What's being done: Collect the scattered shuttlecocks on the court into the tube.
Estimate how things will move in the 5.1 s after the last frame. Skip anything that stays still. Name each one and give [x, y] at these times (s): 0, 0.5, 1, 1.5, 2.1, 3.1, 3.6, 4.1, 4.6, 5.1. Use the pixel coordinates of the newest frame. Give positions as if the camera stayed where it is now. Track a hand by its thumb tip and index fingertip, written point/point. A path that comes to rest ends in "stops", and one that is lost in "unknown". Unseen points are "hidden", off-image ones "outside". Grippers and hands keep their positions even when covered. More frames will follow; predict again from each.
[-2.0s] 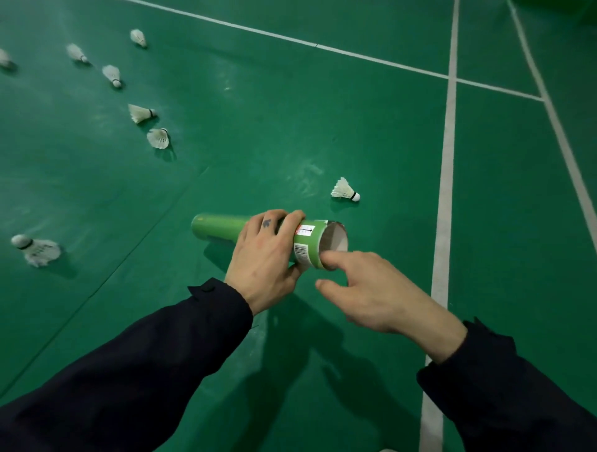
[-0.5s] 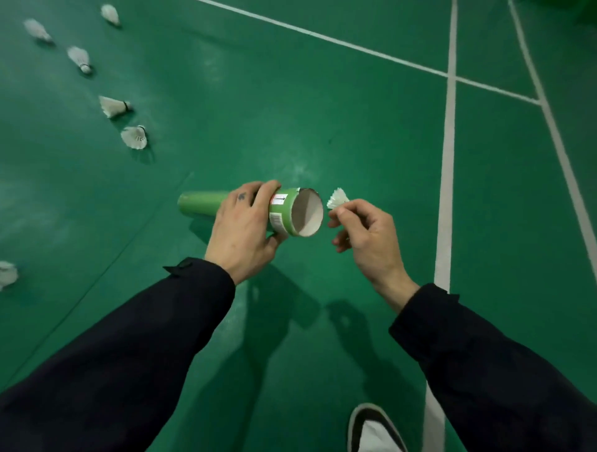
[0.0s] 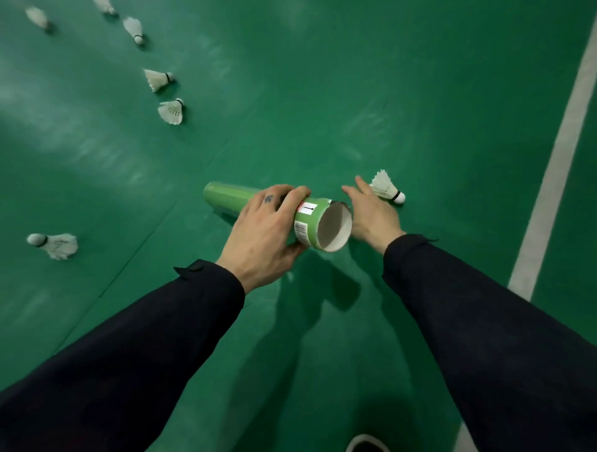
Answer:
green shuttlecock tube: [275, 212] [272, 207] [205, 224] [71, 258] outside outside outside outside outside outside
white feather shuttlecock: [387, 187] [394, 169] [249, 234] hidden hidden hidden hidden hidden hidden hidden
white feather shuttlecock: [54, 245] [54, 245] [54, 245] [54, 245] [54, 245] [46, 251] outside outside outside outside
left hand: [306, 244]/[303, 192] [298, 237]/[289, 182] [239, 262]/[223, 195] [124, 294]/[90, 227] [24, 301]/outside outside outside outside outside outside
right hand: [350, 213]/[346, 184] [401, 182]/[397, 172] [251, 306]/[223, 274] [88, 328]/[91, 310] outside [41, 254]/[38, 240] outside outside outside outside

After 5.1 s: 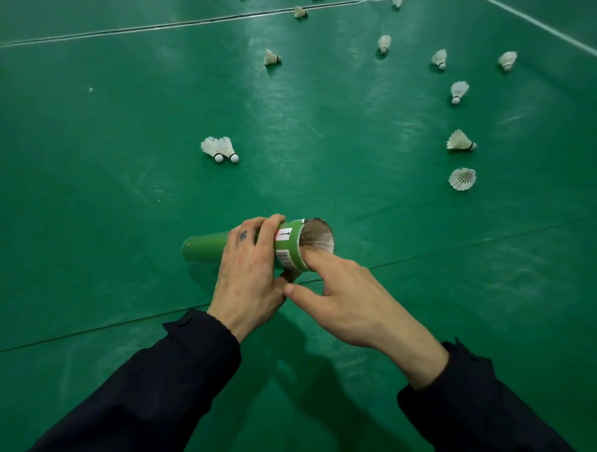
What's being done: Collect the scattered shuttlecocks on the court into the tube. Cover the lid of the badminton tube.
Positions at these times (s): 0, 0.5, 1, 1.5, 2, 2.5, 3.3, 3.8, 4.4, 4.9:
green shuttlecock tube: [257, 246] [274, 239] [281, 243] [266, 248] [278, 251] [287, 253] [278, 251] [298, 245] [327, 244] [342, 256]
white round tube lid: hidden [166, 251] [166, 251] [166, 255] [167, 258] [162, 259] [155, 221] [179, 214] [223, 207] [222, 204]
left hand: [288, 275]/[277, 220] [292, 274]/[296, 218] [181, 243]/[154, 235] [154, 249]/[170, 248] [152, 247]/[154, 248] [155, 245]/[157, 244] [146, 216]/[168, 215] [172, 207]/[195, 208] [214, 199]/[240, 205] [218, 201]/[229, 181]
right hand: [283, 283]/[281, 250] [298, 260]/[300, 263] [355, 249]/[341, 250] [335, 249]/[323, 255] [346, 252]/[334, 257] [355, 261]/[344, 267] [371, 261]/[355, 263] [397, 257]/[387, 262] [441, 268]/[425, 272] [437, 278]/[422, 277]

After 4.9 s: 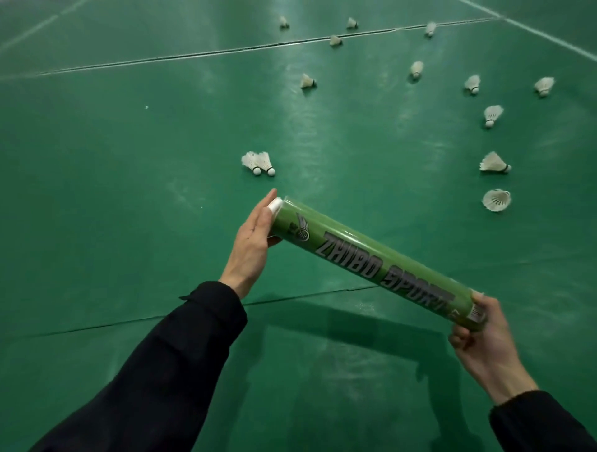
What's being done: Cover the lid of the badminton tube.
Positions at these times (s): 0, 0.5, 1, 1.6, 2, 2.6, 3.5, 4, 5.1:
green shuttlecock tube: [378, 264] [371, 268] [367, 275] [353, 281] [360, 277] [343, 271] stops
white round tube lid: [274, 210] [270, 209] [274, 216] [255, 234] [251, 231] [236, 234] [242, 232] [233, 233] hidden
left hand: [270, 207]/[279, 190] [268, 215]/[270, 199] [267, 222]/[276, 200] [240, 228]/[263, 218] [257, 232]/[258, 221] [227, 226]/[259, 224] [244, 226]/[261, 219] [241, 227]/[248, 210] [226, 217]/[239, 218]
right hand: [470, 292]/[455, 291] [460, 299]/[440, 296] [457, 301]/[439, 303] [453, 302]/[428, 306] [484, 292]/[438, 294] [450, 284]/[421, 289] [445, 286]/[423, 294] stops

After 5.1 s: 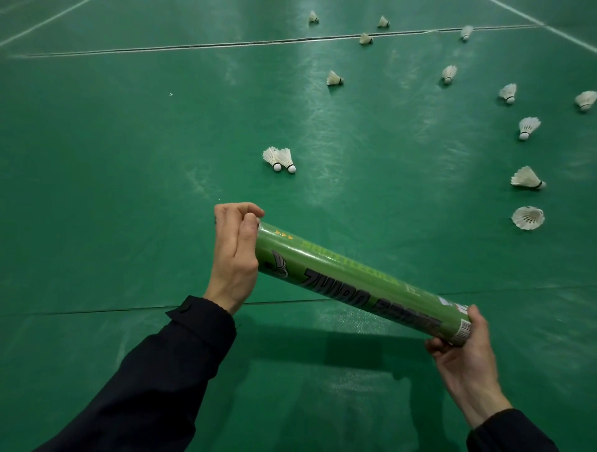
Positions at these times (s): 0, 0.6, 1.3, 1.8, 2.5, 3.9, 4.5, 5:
green shuttlecock tube: [362, 284] [364, 290] [360, 282] [363, 285] [353, 270] [359, 270] [362, 271] [368, 275]
white round tube lid: hidden hidden hidden hidden [239, 214] [259, 220] [256, 219] [262, 223]
left hand: [251, 215]/[264, 217] [258, 230]/[277, 236] [237, 208]/[261, 208] [246, 217]/[271, 216] [229, 207]/[244, 189] [257, 221]/[261, 212] [254, 218]/[263, 204] [257, 223]/[272, 208]
right hand: [471, 304]/[447, 309] [477, 305]/[455, 309] [471, 297]/[450, 302] [475, 293]/[456, 299] [468, 290]/[448, 296] [465, 288]/[448, 295] [470, 288]/[450, 297] [477, 292]/[458, 299]

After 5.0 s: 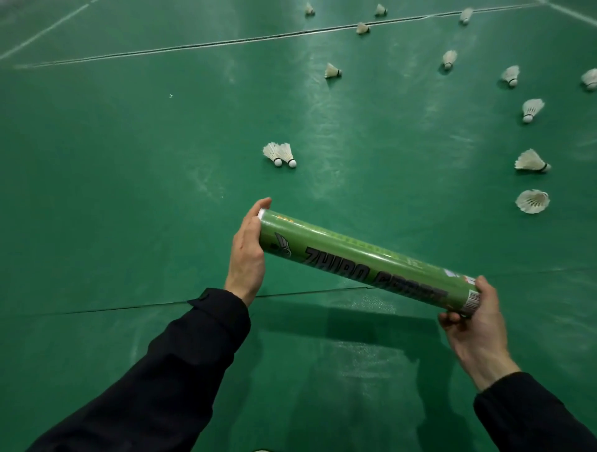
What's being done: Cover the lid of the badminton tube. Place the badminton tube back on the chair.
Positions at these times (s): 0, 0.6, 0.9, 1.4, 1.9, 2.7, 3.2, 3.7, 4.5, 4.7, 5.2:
green shuttlecock tube: [368, 263] [366, 262] [364, 258] [355, 272] [344, 282] [298, 272] [338, 263] [76, 170] hidden hidden hidden
white round tube lid: [261, 215] [250, 239] [239, 236] hidden hidden hidden hidden hidden hidden hidden hidden
left hand: [256, 216]/[271, 200] [275, 234]/[260, 212] [262, 229]/[250, 211] [251, 228]/[262, 221] [235, 246]/[245, 240] [233, 264]/[235, 274] [270, 252]/[273, 258] outside unknown
right hand: [478, 276]/[460, 284] [489, 265]/[476, 267] [473, 254]/[480, 258] [459, 276]/[455, 274] [445, 273]/[435, 277] [366, 268]/[386, 240] [427, 259]/[422, 263] unknown

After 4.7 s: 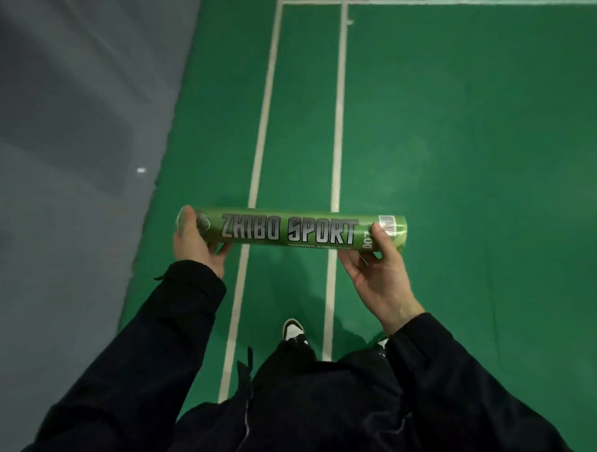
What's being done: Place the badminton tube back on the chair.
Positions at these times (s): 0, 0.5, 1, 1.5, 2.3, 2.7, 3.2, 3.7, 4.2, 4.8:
green shuttlecock tube: [292, 228] [70, 175] outside outside outside outside outside outside outside outside
left hand: [193, 210]/[200, 218] outside outside outside outside outside outside outside outside outside
right hand: [369, 230]/[361, 231] [118, 127]/[131, 139] outside outside outside outside outside outside outside outside

